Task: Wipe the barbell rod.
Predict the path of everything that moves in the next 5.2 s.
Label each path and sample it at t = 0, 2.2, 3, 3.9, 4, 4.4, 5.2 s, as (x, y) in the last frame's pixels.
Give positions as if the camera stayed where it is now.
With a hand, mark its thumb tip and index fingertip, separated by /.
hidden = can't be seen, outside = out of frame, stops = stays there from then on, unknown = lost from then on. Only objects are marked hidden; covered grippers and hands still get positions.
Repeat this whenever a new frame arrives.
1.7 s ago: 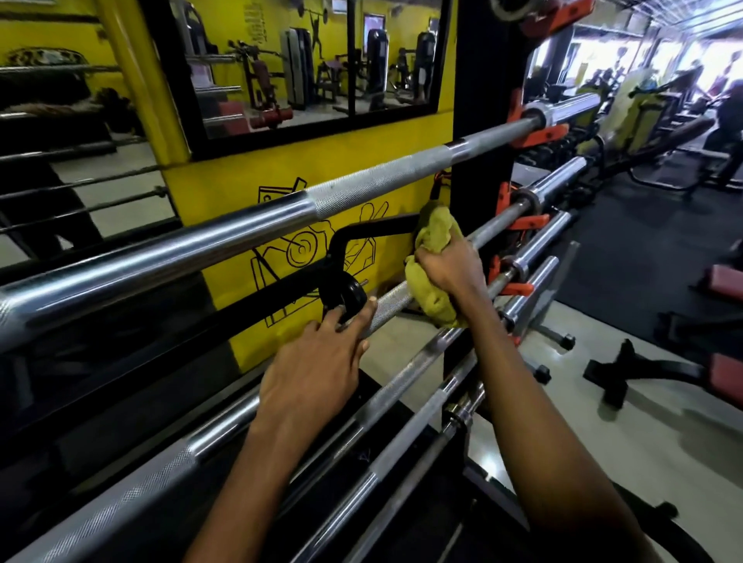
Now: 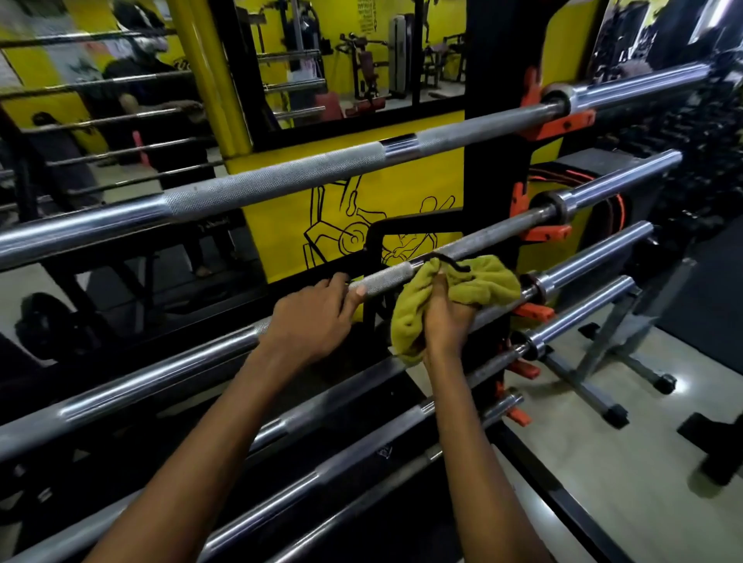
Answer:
yellow-green cleaning cloth: (447, 296) (517, 240) (571, 199) (580, 185) (600, 174) (607, 178) (586, 224)
left hand: (362, 287)/(349, 274) (430, 264)/(410, 252) (513, 239)/(517, 209) (560, 215)/(551, 194) (563, 211)/(551, 194) (560, 210)/(556, 182) (597, 211)/(576, 175)
right hand: (439, 264)/(440, 271) (506, 213)/(509, 219) (548, 202)/(555, 195) (575, 173)/(572, 179) (587, 165)/(594, 164) (597, 179)/(605, 178) (609, 204)/(579, 216)

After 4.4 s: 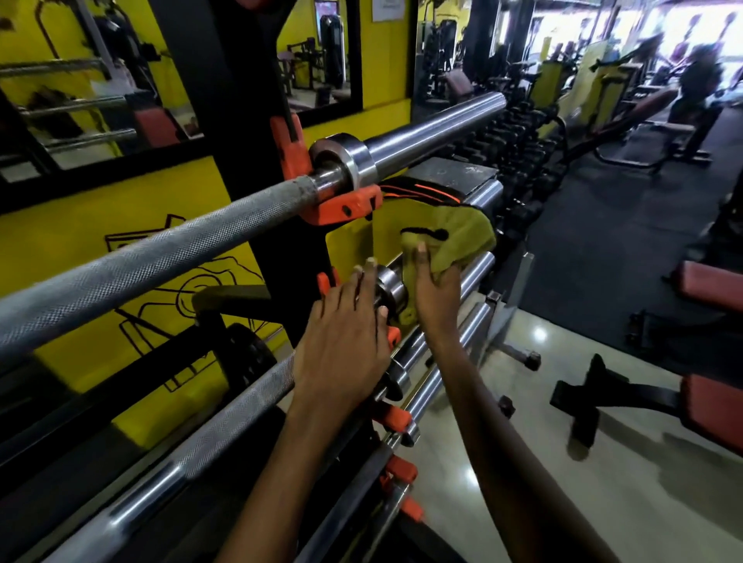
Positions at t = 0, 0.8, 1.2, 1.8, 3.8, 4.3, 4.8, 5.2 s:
yellow-green cleaning cloth: (432, 241) (426, 288) (430, 247) (460, 205) (455, 230) (446, 256) (435, 288) (457, 220)
left hand: (380, 309)/(370, 265) (424, 305)/(392, 253) (423, 291)/(391, 249) (419, 279)/(394, 247) (405, 259)/(381, 250) (407, 248)/(378, 227) (406, 257)/(378, 231) (422, 267)/(396, 244)
right hand: (421, 246)/(431, 238) (444, 264)/(418, 276) (401, 243)/(410, 234) (446, 199)/(456, 204) (438, 231)/(444, 225) unknown

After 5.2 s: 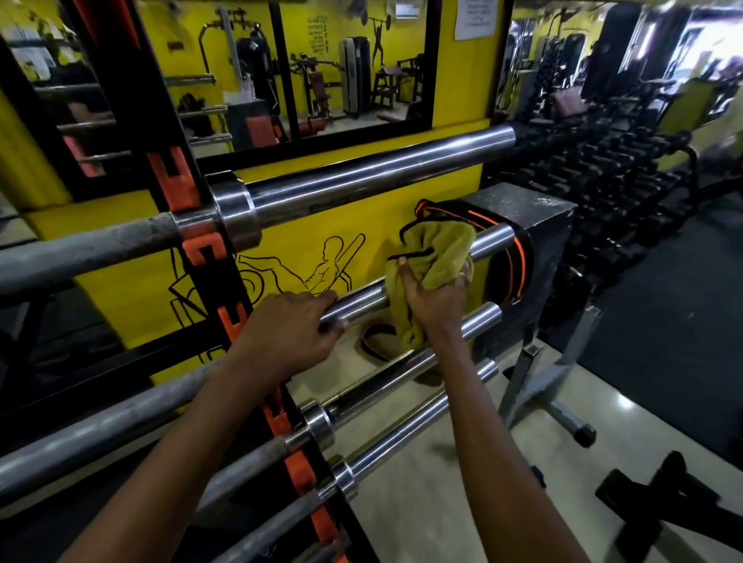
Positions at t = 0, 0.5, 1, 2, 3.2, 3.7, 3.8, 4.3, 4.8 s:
yellow-green cleaning cloth: (426, 267) (498, 235) (503, 267) (468, 323) (460, 351) (469, 322) (462, 327) (423, 358) (390, 378)
left hand: (347, 317)/(336, 285) (392, 308)/(395, 255) (390, 307)/(395, 259) (395, 383)/(378, 366) (355, 423)/(355, 383) (348, 420)/(344, 390) (346, 419)/(341, 391) (330, 457)/(317, 409) (336, 473)/(317, 409)
right hand: (403, 259)/(426, 254) (470, 225)/(492, 230) (502, 232)/(490, 249) (443, 315)/(457, 302) (455, 320)/(454, 329) (446, 321)/(471, 306) (440, 322)/(456, 307) (394, 356)/(407, 341) (356, 378)/(376, 354)

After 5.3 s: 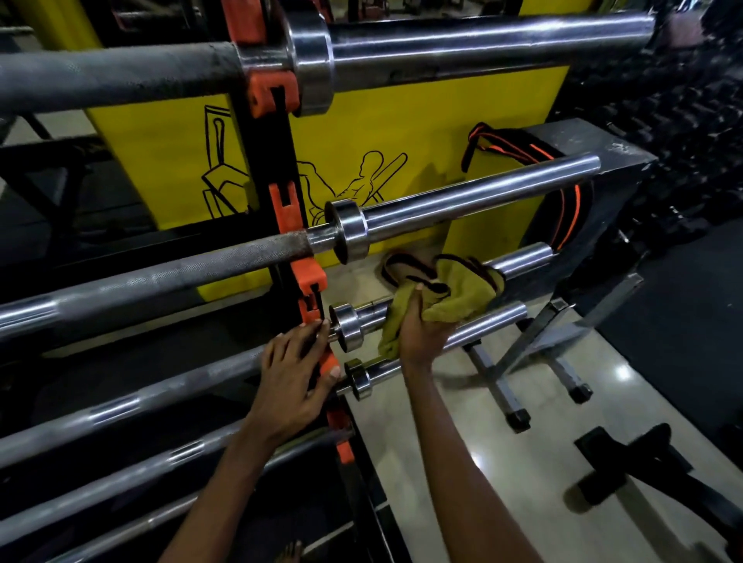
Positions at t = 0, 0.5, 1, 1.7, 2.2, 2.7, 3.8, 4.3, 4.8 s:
yellow-green cleaning cloth: (439, 296) (380, 336) (420, 323) (429, 288) (502, 261) (445, 286) (327, 371) (272, 370) (219, 402)
left hand: (336, 364)/(327, 323) (336, 361)/(326, 322) (334, 363)/(325, 323) (303, 361)/(299, 331) (302, 363)/(301, 330) (308, 364)/(303, 329) (184, 388)/(200, 359) (110, 418)/(121, 395) (114, 418)/(122, 396)
right hand: (416, 284)/(440, 287) (378, 300)/(367, 309) (377, 324)/(399, 313) (408, 288)/(420, 280) (478, 251)/(514, 239) (422, 284)/(438, 273) (290, 368)/(296, 345) (228, 357)/(262, 326) (179, 378)/(208, 362)

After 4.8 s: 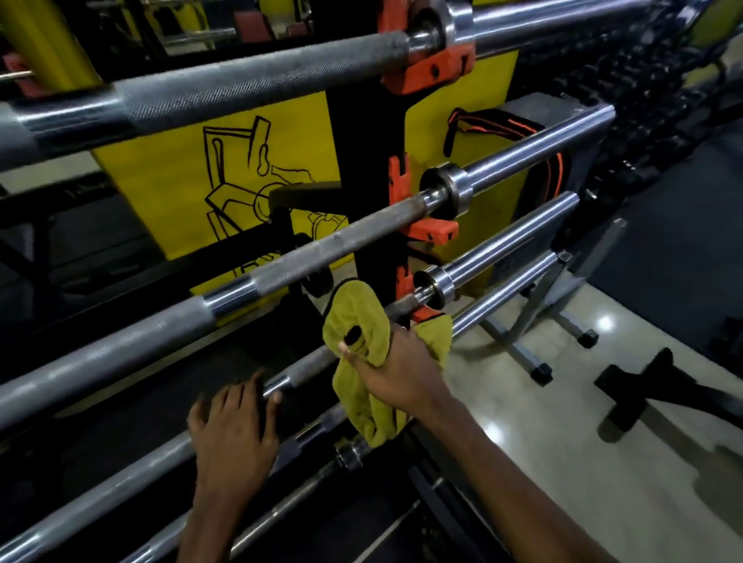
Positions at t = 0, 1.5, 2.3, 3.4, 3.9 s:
yellow-green cleaning cloth: (374, 358) (392, 316) (383, 346) (349, 355) (315, 362)
left hand: (276, 396)/(262, 382) (216, 425)/(206, 422) (222, 427)/(213, 419) (147, 479)/(147, 450) (130, 480)/(141, 462)
right hand: (341, 341)/(348, 329) (365, 302)/(391, 273) (406, 336)/(387, 327) (309, 335)/(334, 312) (295, 347)/(320, 324)

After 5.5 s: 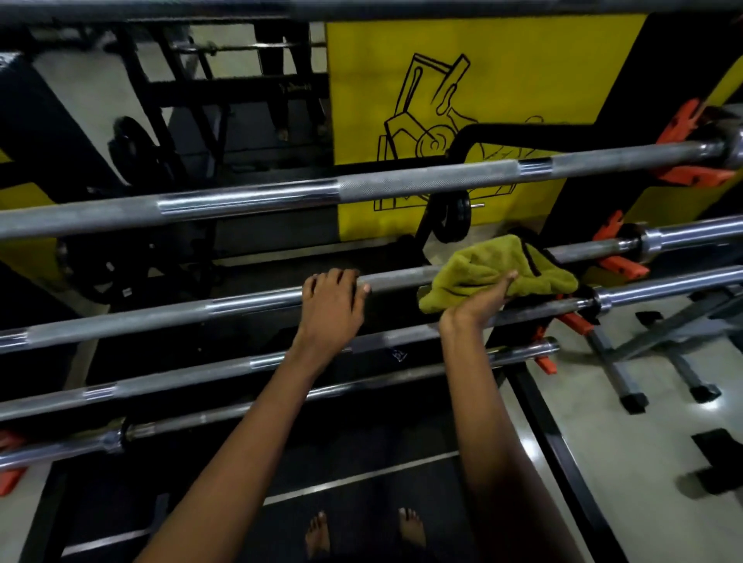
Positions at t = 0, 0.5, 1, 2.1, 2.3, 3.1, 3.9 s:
yellow-green cleaning cloth: hidden (419, 272) (429, 275) (387, 272) (388, 278) (343, 318) (334, 287)
left hand: (363, 285)/(354, 284) (325, 293)/(304, 296) (295, 292)/(290, 276) (282, 289)/(271, 289) (250, 294)/(247, 296) (231, 296)/(236, 296) (164, 320)/(180, 300)

